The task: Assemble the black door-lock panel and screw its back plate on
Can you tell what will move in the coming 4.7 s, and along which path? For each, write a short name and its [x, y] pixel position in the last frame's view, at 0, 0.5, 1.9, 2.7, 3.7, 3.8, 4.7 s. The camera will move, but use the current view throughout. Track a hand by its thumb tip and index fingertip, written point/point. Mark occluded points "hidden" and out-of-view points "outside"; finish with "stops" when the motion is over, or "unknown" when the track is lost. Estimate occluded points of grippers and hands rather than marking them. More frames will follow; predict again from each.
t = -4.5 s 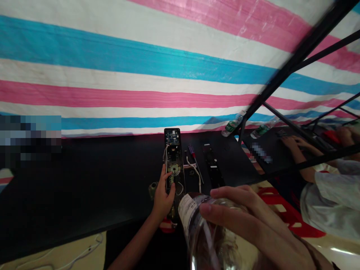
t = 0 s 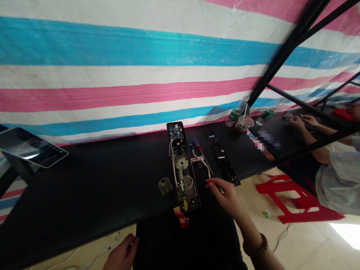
small brass-colored metal cover plate: [165, 186] [166, 183] [183, 165] [185, 167] stops
left hand: [138, 239]/[140, 251] [166, 182]/[164, 176] [182, 162]/[182, 158] [183, 165]/[185, 158] [174, 166]/[171, 158] [171, 163]/[171, 157] [175, 166]/[174, 158]
right hand: [210, 184]/[206, 183] [201, 167]/[197, 162] [190, 165]/[185, 157] [204, 153]/[201, 151] [183, 133]/[182, 136] [181, 135]/[181, 138] [178, 139]/[178, 142]

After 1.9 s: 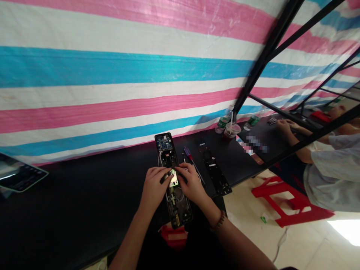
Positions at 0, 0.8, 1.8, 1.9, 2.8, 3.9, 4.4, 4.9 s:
black door-lock panel body: [172, 178] [173, 178] [173, 179] [174, 180] [174, 180] [174, 184] [174, 183] [176, 186]
white cable with connectors: [199, 175] [199, 175] [199, 175] [199, 175] hidden [192, 168] stops
left hand: [172, 174]/[172, 170] [174, 178]/[175, 170] [164, 179]/[162, 171] [161, 176]/[162, 169] [166, 179]/[165, 170] [162, 176]/[160, 169] [152, 159]/[155, 160] [165, 171]/[166, 171]
right hand: [181, 177]/[175, 169] [195, 163]/[192, 161] [173, 144]/[173, 147] [171, 146]/[171, 149] [169, 151]/[169, 153] [161, 154]/[162, 155] stops

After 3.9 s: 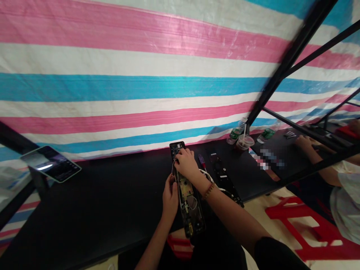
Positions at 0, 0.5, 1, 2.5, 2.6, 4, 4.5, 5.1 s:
left hand: [175, 181]/[174, 174] [168, 164]/[170, 165] [179, 177]/[180, 177] [179, 183]/[175, 173] [179, 183]/[175, 173] unknown

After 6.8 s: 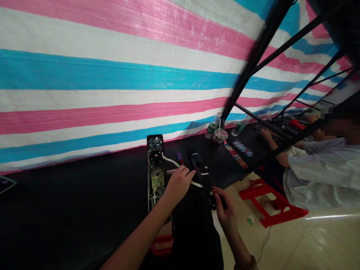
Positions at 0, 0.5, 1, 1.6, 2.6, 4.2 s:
black door-lock panel body: [157, 176] [157, 176] [157, 176] [157, 176] [156, 182] [156, 186]
black metal back plate: [203, 177] [210, 175] [155, 195] [152, 195] [158, 180] [158, 180]
white cable with connectors: [183, 170] [132, 183] [139, 184] [146, 186] [151, 203] [184, 201]
left hand: [191, 175]/[196, 172] [143, 183]/[137, 172] unknown
right hand: [217, 196]/[214, 193] [235, 203]/[233, 204] [214, 258]/[204, 255] [179, 232]/[172, 233] [168, 209]/[164, 206] [186, 208]/[188, 193]

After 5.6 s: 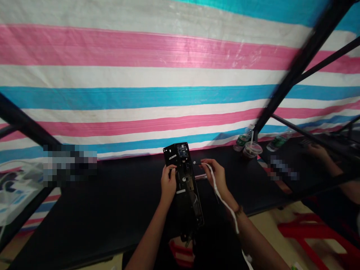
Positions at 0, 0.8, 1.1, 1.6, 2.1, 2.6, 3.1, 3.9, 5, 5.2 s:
black metal back plate: [180, 190] [184, 194] [184, 196] [185, 196] [185, 196] [186, 197] [186, 196] [186, 196] [179, 196] [182, 206]
white cable with connectors: [224, 202] [194, 175] [197, 168] [197, 177] [200, 175] [196, 180] [197, 180] [196, 179] [204, 168] [197, 163]
left hand: [173, 169]/[176, 168] [178, 172]/[181, 172] [179, 173]/[181, 172] [178, 173]/[181, 172] [180, 173]/[182, 173] [183, 172]/[182, 175] [184, 172]/[183, 175] [184, 172]/[183, 175] [175, 176]/[174, 179] [179, 181]/[176, 185]
right hand: [203, 163]/[203, 163] [189, 153]/[191, 152] [193, 149]/[192, 150] [189, 154]/[186, 154] [189, 154]/[185, 156] [190, 156]/[186, 157] [190, 156]/[186, 157] [189, 156]/[185, 158] [204, 163]/[203, 170] [199, 159]/[198, 166]

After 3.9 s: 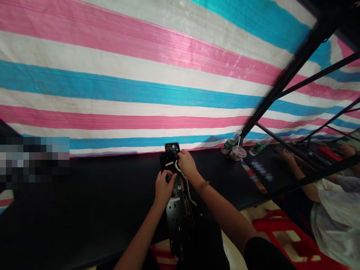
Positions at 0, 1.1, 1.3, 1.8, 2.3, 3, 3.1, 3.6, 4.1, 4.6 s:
black door-lock panel body: [185, 189] [185, 189] [185, 189] [185, 189] [185, 189] [185, 189] [185, 189] [180, 182] stops
black metal back plate: [175, 199] [171, 199] [175, 209] [177, 191] [182, 192] [177, 186] stops
white cable with connectors: [186, 181] [196, 170] [191, 165] [174, 184] [176, 187] [181, 198] [184, 197] stops
left hand: [175, 174]/[173, 177] [168, 178]/[165, 181] [172, 184]/[168, 188] [175, 169]/[171, 171] [175, 192]/[171, 190] [180, 206]/[178, 205] [176, 202]/[176, 203] [173, 196]/[168, 185] [177, 198]/[169, 185] [177, 198]/[169, 186]
right hand: [180, 158]/[176, 159] [196, 165]/[195, 172] [192, 161]/[190, 168] [187, 183]/[183, 195] [188, 197]/[184, 199] [186, 188]/[184, 177] [187, 188]/[184, 178] [192, 200]/[188, 195] [183, 221]/[178, 219] [182, 218]/[180, 217]

